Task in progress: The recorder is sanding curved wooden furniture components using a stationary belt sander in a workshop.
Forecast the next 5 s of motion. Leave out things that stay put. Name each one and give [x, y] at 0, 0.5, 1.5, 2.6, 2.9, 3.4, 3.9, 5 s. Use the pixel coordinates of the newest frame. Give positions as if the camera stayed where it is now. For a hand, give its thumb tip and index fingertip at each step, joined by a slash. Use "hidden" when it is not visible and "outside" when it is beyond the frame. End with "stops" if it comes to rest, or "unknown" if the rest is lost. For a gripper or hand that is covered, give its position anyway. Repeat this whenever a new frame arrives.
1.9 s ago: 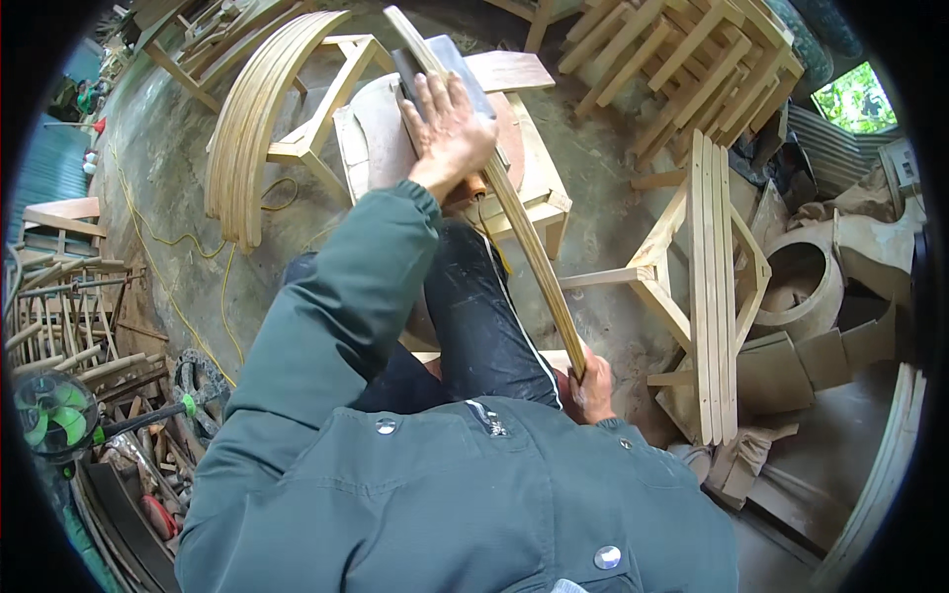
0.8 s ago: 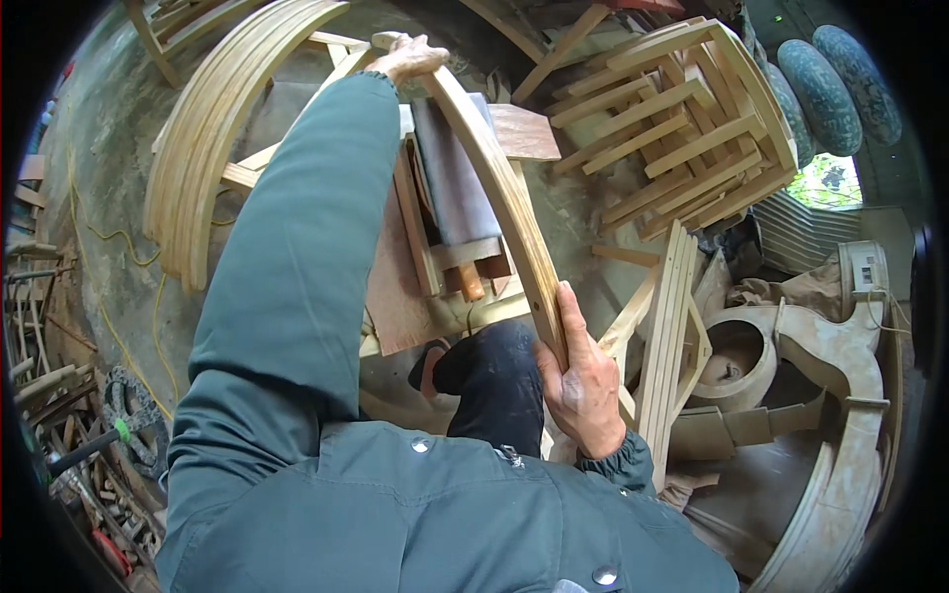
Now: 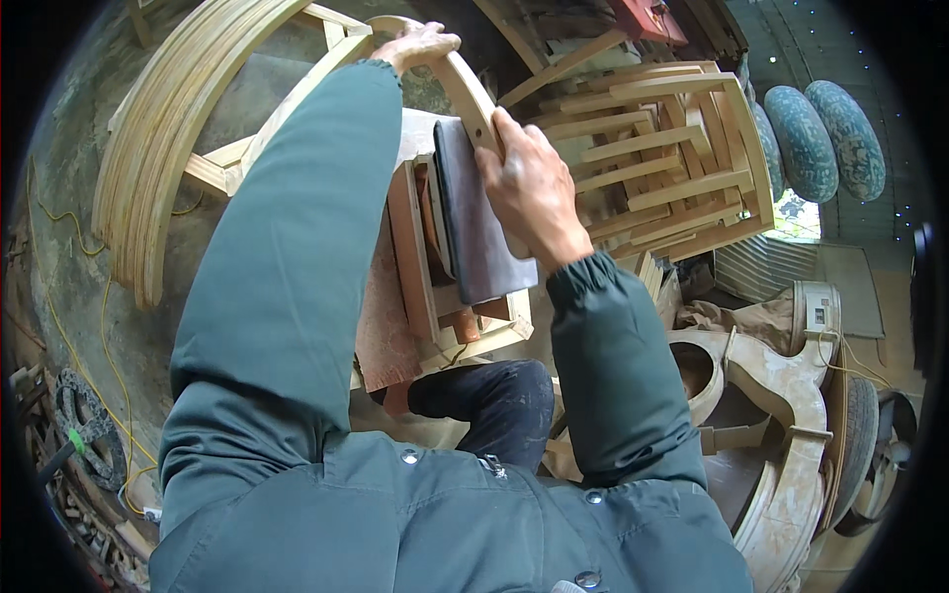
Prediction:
curved wooden slat: [463, 89] [440, 88] [542, 396] [498, 246] [532, 364] [565, 345] [508, 229] [645, 407]
left hand: [423, 44]/[424, 34] [451, 61]/[427, 26] [558, 379]/[542, 343] [523, 328]/[509, 297] [532, 344]/[528, 331] [578, 397]/[547, 352] [463, 377]/[432, 330] [670, 382]/[653, 365]
right hand: [462, 154]/[476, 113] [464, 174]/[477, 126] [554, 516]/[585, 492] [515, 362]/[534, 314] [593, 492]/[603, 472] [557, 508]/[554, 489] [492, 371]/[484, 357] [576, 523]/[598, 521]

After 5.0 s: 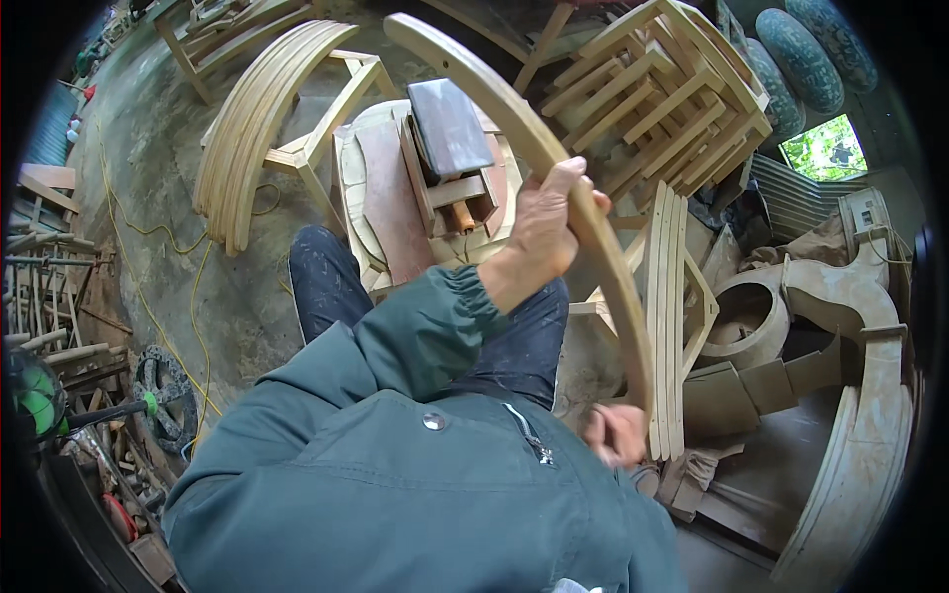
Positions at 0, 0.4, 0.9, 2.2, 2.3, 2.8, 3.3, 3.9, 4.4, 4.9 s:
curved wooden slat: [581, 205] [653, 204] [635, 133] [479, 50] [493, 88] [456, 23] [472, 43] [424, 94] [482, 108] [618, 175]
left hand: [578, 163]/[572, 166] [608, 202]/[607, 186] [518, 87]/[508, 78] [500, 67]/[484, 55] [521, 49]/[505, 37] [484, 25]/[471, 31] [499, 51]/[485, 57] [432, 19]/outside [502, 148]/[511, 154] [531, 210]/[518, 181]
right hand: [590, 418]/[607, 403] [706, 262]/[700, 227] [682, 144]/[693, 125] outside outside [531, 236]/[572, 154] [533, 245]/[544, 182] [470, 255]/[453, 230] [599, 267]/[615, 247] [782, 310]/[820, 303]

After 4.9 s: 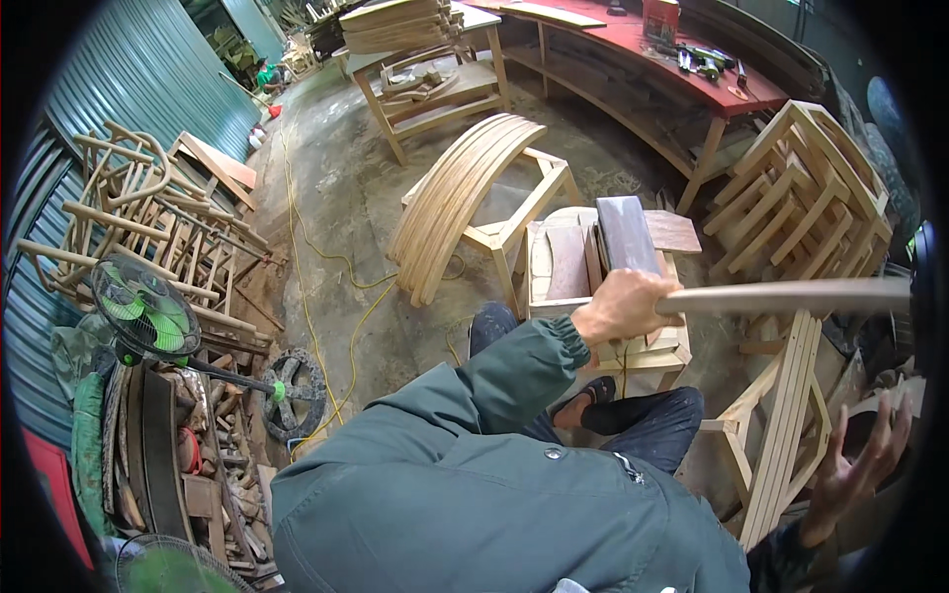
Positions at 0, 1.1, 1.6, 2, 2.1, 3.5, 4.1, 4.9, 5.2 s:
curved wooden slat: [749, 296] [738, 430] [710, 387] [673, 340] [669, 331] [735, 386] [677, 361] [651, 355] [666, 361]
left hand: [680, 323]/[674, 297] [694, 338]/[690, 304] [671, 289]/[661, 261] [656, 237]/[646, 200] [650, 227]/[639, 191] [682, 285]/[667, 259] [655, 259]/[644, 227] [644, 249]/[630, 210] [664, 287]/[654, 248]
right hand: [867, 415]/[894, 401] [790, 585]/[817, 543] [766, 544]/[790, 505] [705, 487]/[731, 453] [703, 475]/[727, 441] [821, 571]/[844, 513] [710, 529]/[735, 492] [689, 577]/[719, 537] outside/[725, 555]

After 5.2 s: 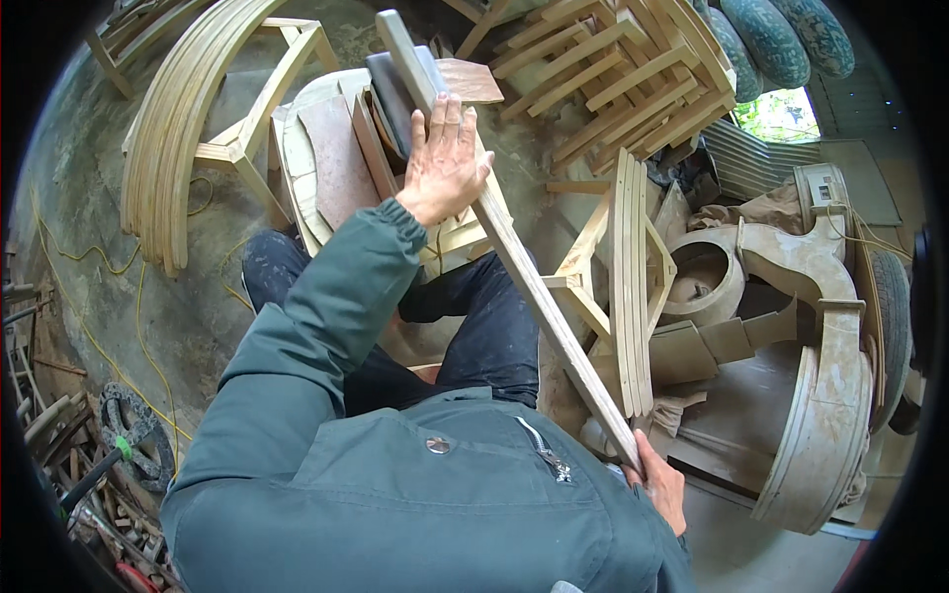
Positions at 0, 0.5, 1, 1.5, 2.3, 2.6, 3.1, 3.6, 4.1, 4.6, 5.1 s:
curved wooden slat: [512, 252] [496, 208] [468, 171] [439, 123] [414, 82] [422, 70] [409, 30] [427, 93] [401, 58] [402, 22] outside
left hand: [487, 156]/[467, 108] [458, 101]/[446, 65] [423, 50]/[418, 16] [406, 13]/outside [393, 8]/outside [409, 3]/outside outside [423, 19]/outside outside outside outside
right hand: [627, 473]/[642, 433] [621, 453]/[634, 412] [586, 392]/[596, 359] [540, 328]/[540, 293] [472, 208]/[470, 171] [454, 159]/[453, 123] [427, 97]/[432, 66] [471, 220]/[471, 185] [436, 157]/[434, 118] [412, 78]/[415, 41] [409, 46]/[420, 7]

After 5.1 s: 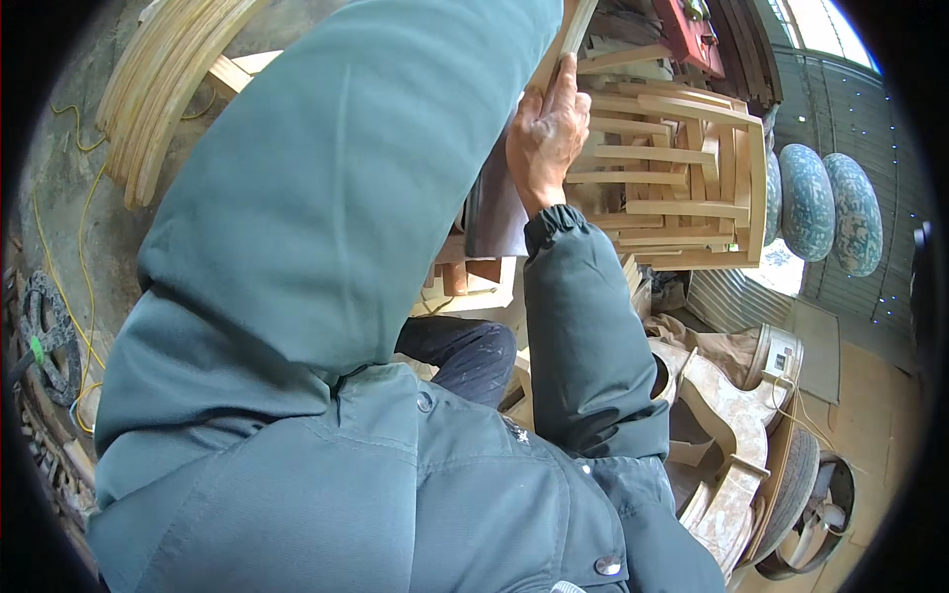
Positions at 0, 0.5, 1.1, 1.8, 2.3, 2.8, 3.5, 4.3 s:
curved wooden slat: [572, 30] [530, 93] [522, 187] [521, 298] [507, 298] [522, 189] [537, 307] [552, 454]
left hand: outside [564, 41]/outside [551, 77]/[562, 4] [545, 138]/[558, 67] [531, 172]/[538, 94] [554, 83]/[564, 20] [550, 113]/[557, 47] [548, 330]/[533, 250]
right hand: [531, 92]/[574, 58] [510, 178]/[538, 141] [496, 324]/[519, 285] [509, 482]/[524, 454] [498, 502]/[521, 466] [500, 342]/[537, 289] [539, 520]/[561, 479] outside/[600, 587]

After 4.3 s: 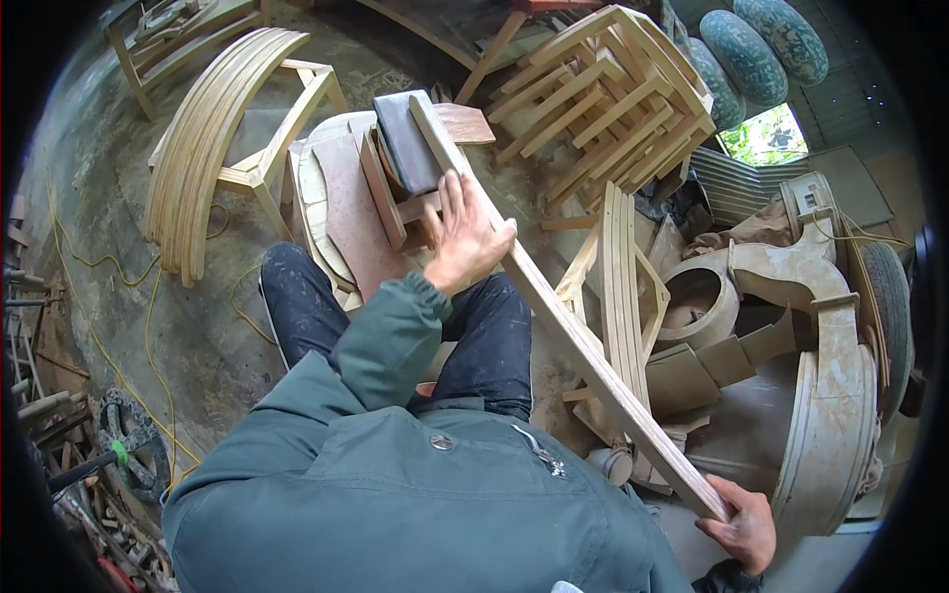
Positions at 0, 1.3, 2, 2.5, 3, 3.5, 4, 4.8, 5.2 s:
curved wooden slat: [552, 311] [543, 238] [447, 151] [529, 290] [524, 217] [512, 200] [515, 200] [460, 159] [491, 239]
left hand: [509, 226]/[459, 172] [516, 191]/[512, 188] [460, 186]/[473, 194] [523, 255]/[519, 260] [509, 193]/[516, 202] [501, 212]/[504, 220] [496, 231]/[494, 231] [443, 265]/[441, 257] [471, 211]/[492, 221]
right hand: [703, 529]/[714, 481] [649, 423]/[648, 356] [492, 249]/[492, 206] [599, 504]/[608, 454] [568, 376]/[567, 336] [551, 341]/[565, 293] [547, 328]/[564, 279] [516, 248]/[510, 200] [603, 407]/[601, 376]

